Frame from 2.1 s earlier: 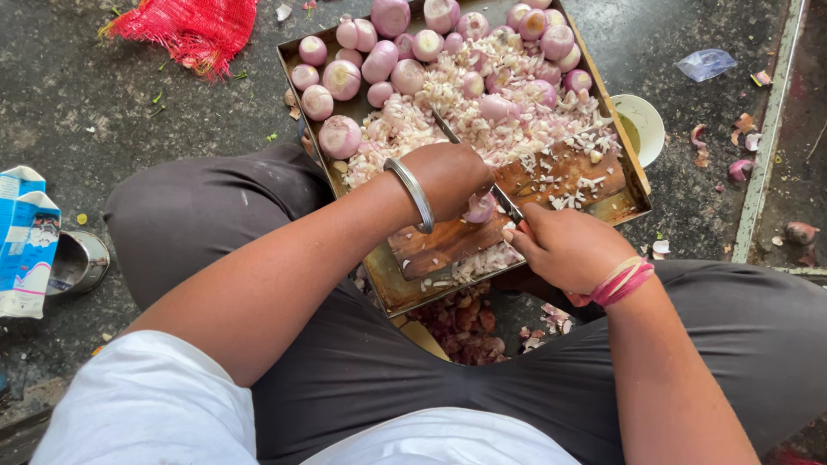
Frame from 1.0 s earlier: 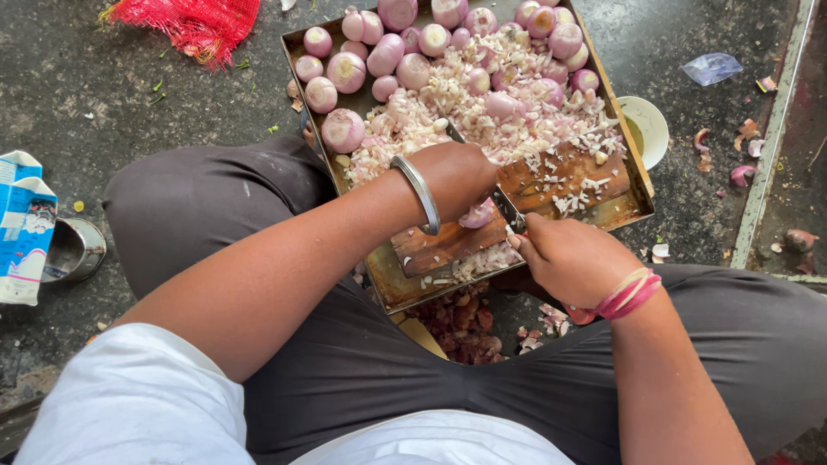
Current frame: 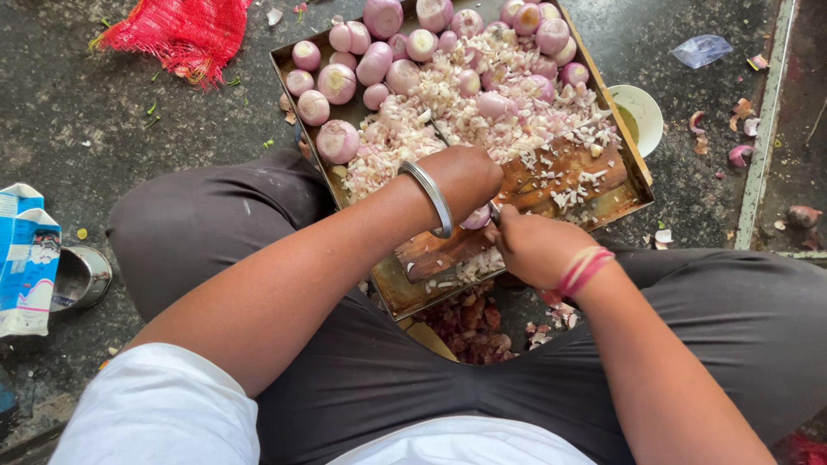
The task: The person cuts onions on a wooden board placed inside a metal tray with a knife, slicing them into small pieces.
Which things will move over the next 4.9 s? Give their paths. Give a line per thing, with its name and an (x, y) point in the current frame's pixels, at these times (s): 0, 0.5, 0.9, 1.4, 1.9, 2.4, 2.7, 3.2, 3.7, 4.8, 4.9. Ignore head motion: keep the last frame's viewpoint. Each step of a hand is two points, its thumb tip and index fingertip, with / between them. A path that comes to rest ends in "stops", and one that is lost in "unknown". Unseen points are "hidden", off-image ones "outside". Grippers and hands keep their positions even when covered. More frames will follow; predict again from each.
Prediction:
right hand: (488, 225)/(505, 225) (506, 231)/(530, 240) (514, 235)/(525, 235) (476, 223)/(494, 227) (500, 234)/(517, 242) (481, 233)/(491, 230) (488, 236)/(499, 236) (469, 236)/(480, 234) (476, 233)/(492, 240) (501, 241)/(517, 242) (515, 243)/(535, 248)

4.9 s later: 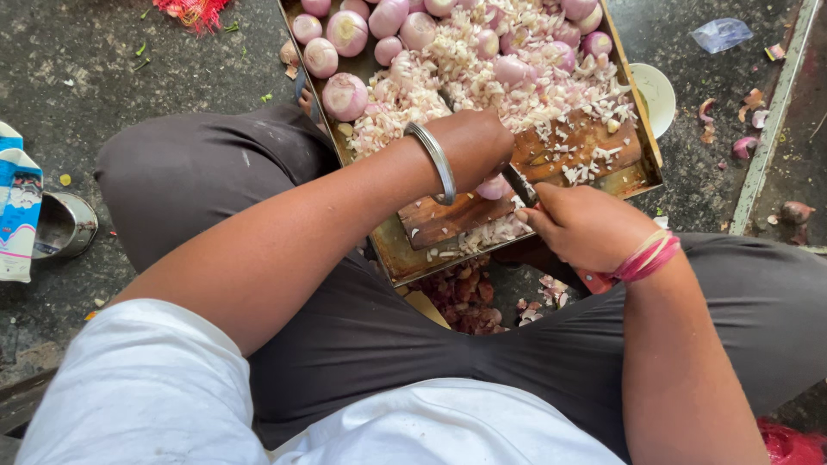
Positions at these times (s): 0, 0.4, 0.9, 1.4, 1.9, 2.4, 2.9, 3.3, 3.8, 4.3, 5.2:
red-handled knife: (518, 183) (532, 173) (542, 171) (517, 183) (529, 178) (517, 176) (504, 184) (495, 184) (503, 180) (491, 186) (507, 181)
peeled red onion piece: (494, 186) (499, 180) (489, 177) (486, 178) (488, 179) (477, 179) (478, 185) (476, 187) (480, 187) (473, 190) (482, 185)
left hand: (486, 183)/(479, 173) (487, 181)/(500, 167) (467, 185)/(463, 158) (473, 173)/(482, 160) (479, 183)/(496, 161) (465, 181)/(484, 164) (468, 181)/(465, 171) (462, 183)/(462, 172) (468, 183)/(465, 170) stops
right hand: (526, 213)/(545, 220) (536, 203)/(562, 217) (542, 197)/(566, 210) (524, 218)/(541, 214) (538, 210)/(555, 217) (526, 210)/(546, 212) (500, 214)/(516, 214) (484, 202)/(499, 199) (511, 204)/(525, 209) (487, 207)/(483, 195) (513, 211)/(537, 228)

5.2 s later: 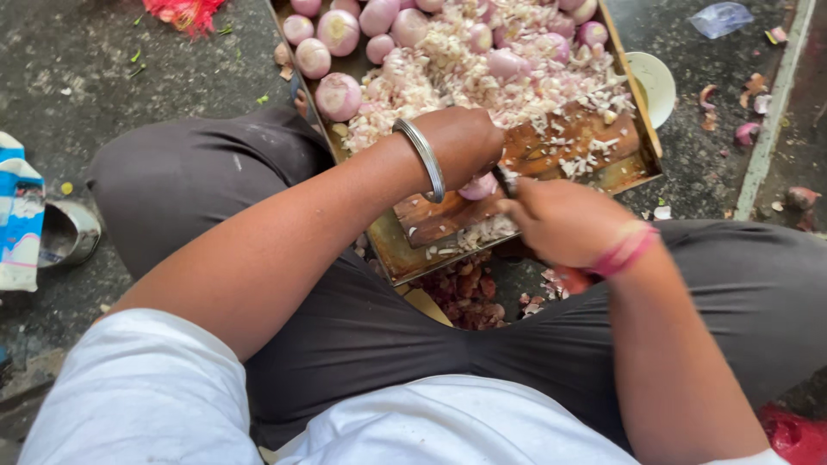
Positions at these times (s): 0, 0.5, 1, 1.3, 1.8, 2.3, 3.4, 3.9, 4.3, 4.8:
red-handled knife: (501, 180) (517, 183) (492, 175) (493, 175) (490, 178) (504, 170) (483, 171) (481, 182) (494, 170) (488, 184)
left hand: (464, 181)/(466, 171) (478, 179)/(470, 157) (474, 180)/(470, 160) (474, 177)/(476, 156) (472, 179)/(474, 156) (484, 182)/(469, 161) (469, 187)/(470, 152) (476, 160)/(479, 149) (476, 172)/(474, 152) (470, 179)/(465, 155)
right hand: (508, 209)/(534, 225) (521, 211)/(536, 213) (509, 205)/(521, 218) (485, 203)/(502, 205) (495, 207)/(506, 220) (508, 195)/(530, 211) (476, 191)/(495, 195) (471, 202)/(487, 202) (499, 197)/(521, 214) (504, 224)/(512, 233)

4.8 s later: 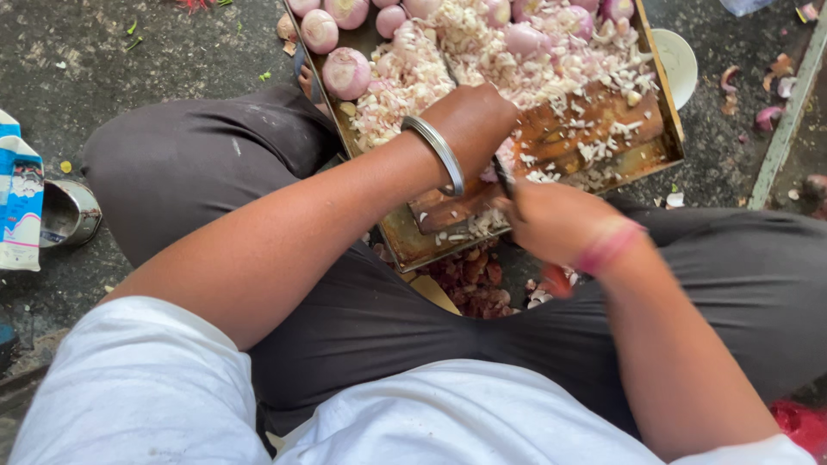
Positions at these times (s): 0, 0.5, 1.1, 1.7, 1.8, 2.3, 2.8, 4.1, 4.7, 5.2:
red-handled knife: (501, 173) (513, 159) (498, 171) (506, 161) (508, 165) (505, 169) (556, 142) (519, 160) (488, 159) (487, 159)
peeled red onion piece: (494, 167) (498, 167) (503, 157) (502, 158) (501, 159) (507, 155) (510, 154) (513, 139) (503, 139) (503, 137)
left hand: (482, 167)/(478, 142) (492, 165)/(485, 141) (475, 163)/(482, 134) (492, 165)/(483, 139) (496, 164)/(488, 140) (486, 153)/(488, 140) (506, 167)/(520, 119) (473, 154)/(469, 145) (469, 143)/(471, 136) (466, 141)/(468, 134)
right hand: (517, 215)/(525, 224) (515, 186)/(535, 200) (488, 202)/(511, 207) (507, 189)/(529, 190) (506, 190)/(528, 191) (495, 196)/(522, 199) (557, 188)/(583, 178) (530, 195)/(546, 199) (506, 210)/(515, 179) (494, 201)/(511, 184)

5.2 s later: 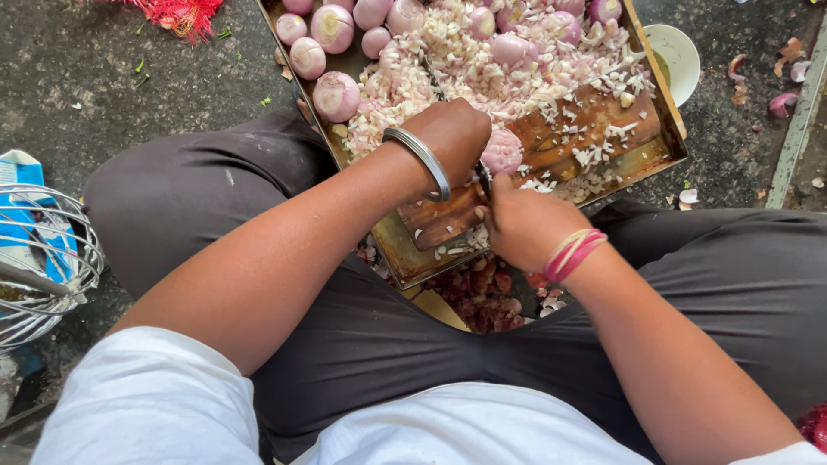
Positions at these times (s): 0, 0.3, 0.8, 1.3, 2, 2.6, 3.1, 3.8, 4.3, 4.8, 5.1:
red-handled knife: (482, 174) (506, 179) (484, 179) (497, 174) (559, 156) (548, 165) (520, 167) (526, 150) (530, 157) (533, 152) (537, 148)
peeled red onion piece: (498, 151) (506, 151) (498, 156) (507, 152) (496, 154) (508, 155) (511, 162) (518, 169) (525, 173) (519, 167) (521, 164)
left hand: (460, 157)/(462, 149) (463, 165)/(463, 151) (460, 163)/(460, 151) (464, 158)/(464, 149) (483, 175)/(518, 135) (494, 162)/(501, 131) (510, 167)/(511, 151) (508, 164)/(507, 159) (529, 164)/(526, 155) (516, 144)/(517, 145) (516, 158)/(513, 149)
right hand: (491, 216)/(508, 197) (515, 225)/(539, 243) (483, 218)/(511, 206) (501, 212)/(526, 206) (567, 184)/(589, 191) (554, 205)/(578, 198) (537, 217)/(549, 204) (539, 206)/(550, 195) (543, 208)/(552, 202) (537, 188)/(557, 189) (543, 186)/(562, 189)

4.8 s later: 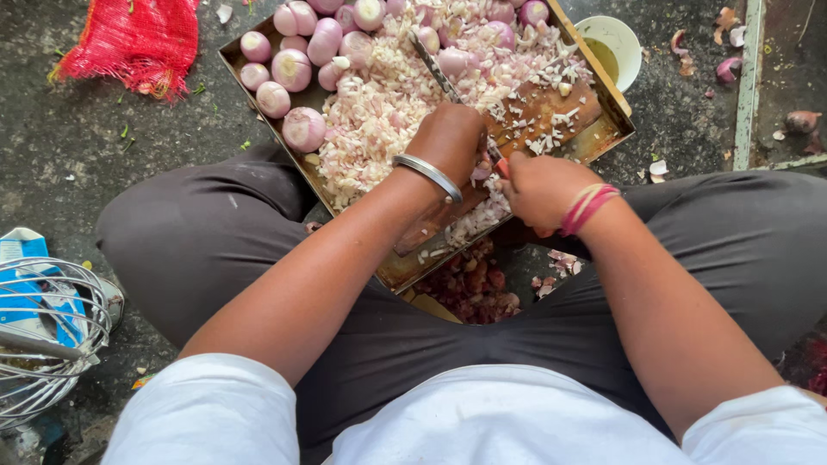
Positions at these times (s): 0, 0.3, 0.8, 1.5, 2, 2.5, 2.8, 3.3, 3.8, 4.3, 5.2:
red-handled knife: (494, 151) (495, 147) (525, 202) (495, 157) (499, 179) (486, 177) (494, 156) (514, 197) (493, 170) (508, 152) (503, 147)
peeled red onion piece: (483, 167) (484, 164) (483, 165) (481, 164) (480, 166) (477, 160) (476, 160) (477, 155) (474, 148) (469, 143) (478, 151)
left hand: (476, 146)/(478, 148) (478, 159)/(474, 152) (474, 164)/(473, 152) (468, 147)/(474, 145) (466, 142)/(469, 145) (457, 142)/(467, 145) (463, 141)/(473, 142) (462, 138)/(470, 141) (456, 133)/(468, 138) (449, 132)/(445, 121) (466, 143)/(472, 132)
right hand: (503, 183)/(522, 181) (506, 181)/(526, 180) (533, 241)/(557, 232) (504, 192)/(523, 184) (510, 220)/(531, 211) (495, 214)/(516, 211) (496, 195)/(517, 188) (520, 231)/(546, 235) (503, 202)/(517, 201) (514, 180)/(535, 181) (513, 179)/(535, 178)

